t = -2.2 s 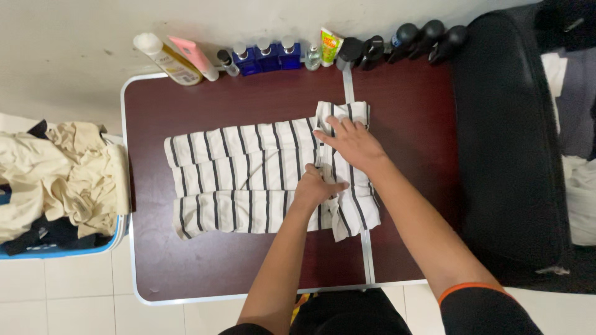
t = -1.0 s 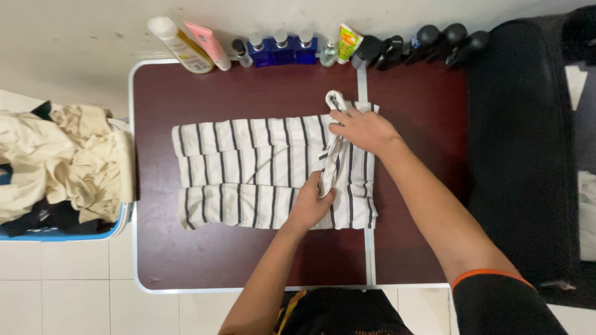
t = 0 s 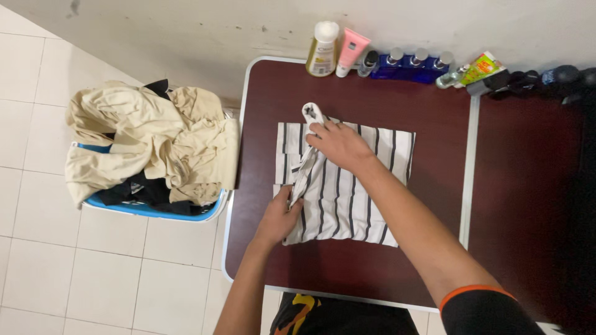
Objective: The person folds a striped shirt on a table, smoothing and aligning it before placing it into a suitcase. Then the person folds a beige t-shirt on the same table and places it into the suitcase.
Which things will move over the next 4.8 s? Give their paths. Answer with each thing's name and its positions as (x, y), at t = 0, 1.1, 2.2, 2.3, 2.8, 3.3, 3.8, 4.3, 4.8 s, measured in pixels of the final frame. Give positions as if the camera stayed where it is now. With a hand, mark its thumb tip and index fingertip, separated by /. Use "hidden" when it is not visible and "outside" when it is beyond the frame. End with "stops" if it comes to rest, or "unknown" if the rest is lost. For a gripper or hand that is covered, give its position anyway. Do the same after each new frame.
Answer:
white shirt with black stripes: (343, 182) (327, 175) (367, 183) (365, 181) (366, 184) (367, 184) (369, 180) (366, 180) (358, 178)
left hand: (301, 201)/(296, 192) (287, 167)/(272, 161) (354, 173)/(332, 142) (345, 167)/(320, 140) (354, 174)/(341, 142) (351, 175)/(340, 143) (435, 185)/(420, 186) (423, 172)/(415, 174) (413, 200)/(400, 198)
right hand: (323, 143)/(314, 139) (370, 178)/(392, 165) (422, 202)/(434, 195) (421, 203)/(435, 193) (407, 175)/(421, 157) (424, 190)/(444, 186) (419, 198)/(430, 183) (415, 217)/(428, 197) (389, 223)/(408, 205)

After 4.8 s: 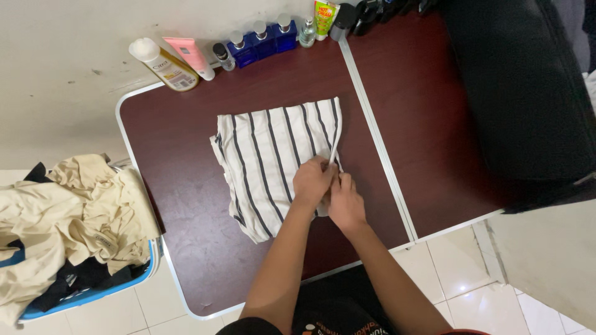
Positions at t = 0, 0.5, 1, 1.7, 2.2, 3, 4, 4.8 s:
left hand: (334, 164)/(325, 167) (327, 167)/(326, 158) (330, 170)/(322, 160) (314, 127)/(316, 126) (315, 128)/(310, 124) (322, 148)/(311, 123) (310, 152)/(309, 144) (311, 151)/(301, 136)
right hand: (328, 193)/(336, 169) (332, 134)/(338, 118) (322, 136)/(318, 118) (324, 141)/(335, 113) (325, 165)/(332, 138) (325, 179)/(329, 155) (313, 186)/(330, 163) (307, 133)/(322, 134)

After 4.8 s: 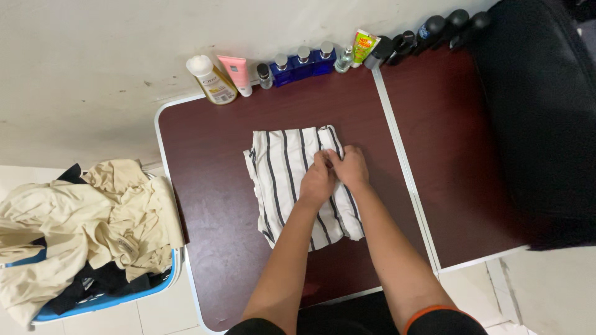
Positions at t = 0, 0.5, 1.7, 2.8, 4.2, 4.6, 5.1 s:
left hand: (334, 168)/(324, 153) (320, 177)/(290, 151) (325, 146)/(315, 146) (321, 184)/(322, 168) (328, 166)/(308, 158) (317, 165)/(302, 157) (313, 172)/(305, 163)
right hand: (329, 151)/(343, 153) (328, 149)/(342, 153) (331, 191)/(339, 160) (327, 201)/(336, 175) (331, 203)/(331, 170) (331, 184)/(335, 171) (313, 196)/(325, 162)

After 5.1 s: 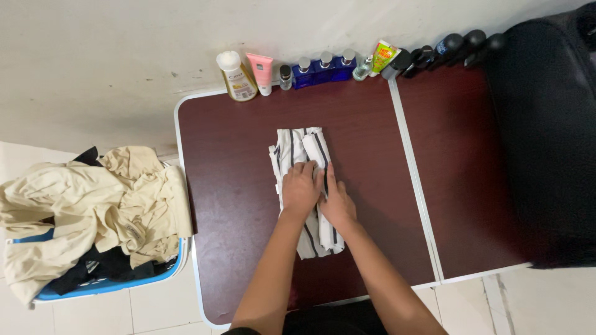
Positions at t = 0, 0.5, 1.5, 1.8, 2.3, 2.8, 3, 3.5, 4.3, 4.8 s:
white shirt with black stripes: (307, 192) (306, 193) (318, 192) (313, 195) (311, 196) (312, 199) (319, 201) (362, 203) (504, 208) outside
left hand: (321, 172)/(314, 164) (306, 183)/(287, 172) (319, 183)/(297, 176) (316, 183)/(298, 183) (304, 185)/(297, 180) (315, 187)/(309, 185) (317, 185)/(319, 182) (356, 187)/(364, 187) (511, 200)/(485, 181) (594, 190)/(586, 177)
right hand: (319, 197)/(333, 163) (320, 196)/(329, 162) (322, 190)/(337, 162) (313, 193)/(326, 168) (315, 195)/(325, 180) (313, 202)/(322, 191) (314, 203)/(323, 188) (358, 211)/(356, 189) (502, 223)/(506, 187) outside

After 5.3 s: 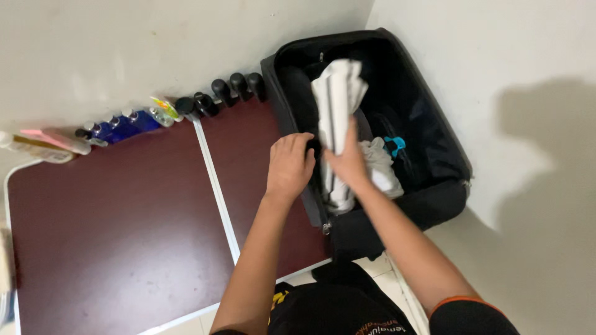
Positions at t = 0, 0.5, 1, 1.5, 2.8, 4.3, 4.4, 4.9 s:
white shirt with black stripes: (338, 136) (322, 157) (319, 157) (321, 158) (324, 159) (323, 165) (324, 165) (318, 163)
left hand: (312, 153)/(309, 136) (315, 154)/(309, 137) (316, 161)/(315, 145) (299, 138)/(291, 112) (329, 200)/(326, 182) (333, 207)/(331, 197) (335, 207)/(333, 195) (315, 177)/(308, 159)
right hand: (327, 150)/(351, 113) (310, 177)/(313, 163) (317, 189)/(315, 181) (316, 142)/(305, 122) (337, 198)/(332, 183) (322, 136)/(311, 124) (328, 145)/(319, 130) (331, 206)/(320, 190)

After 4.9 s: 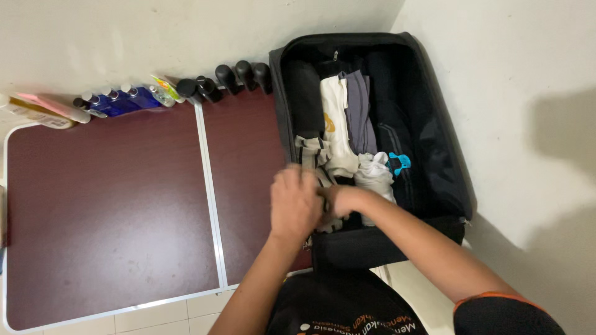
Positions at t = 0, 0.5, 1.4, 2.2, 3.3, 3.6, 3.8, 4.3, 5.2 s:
white shirt with black stripes: (319, 179) (322, 176) (319, 175) (315, 176) (310, 179) (299, 188) (299, 188) hidden hidden
left hand: (310, 197)/(306, 176) (308, 182)/(287, 163) (307, 181)/(287, 163) (307, 180)/(286, 161) (301, 175)/(286, 168) (295, 171)/(281, 166) (266, 202)/(256, 190) (108, 281)/(129, 269) (40, 289)/(45, 286)
right hand: (326, 222)/(319, 203) (323, 206)/(323, 197) (319, 203)/(314, 189) (314, 176)/(306, 146) (317, 173)/(314, 150) (307, 160)/(309, 142) (278, 173)/(282, 155) (127, 269)/(136, 249) (32, 277)/(45, 261)

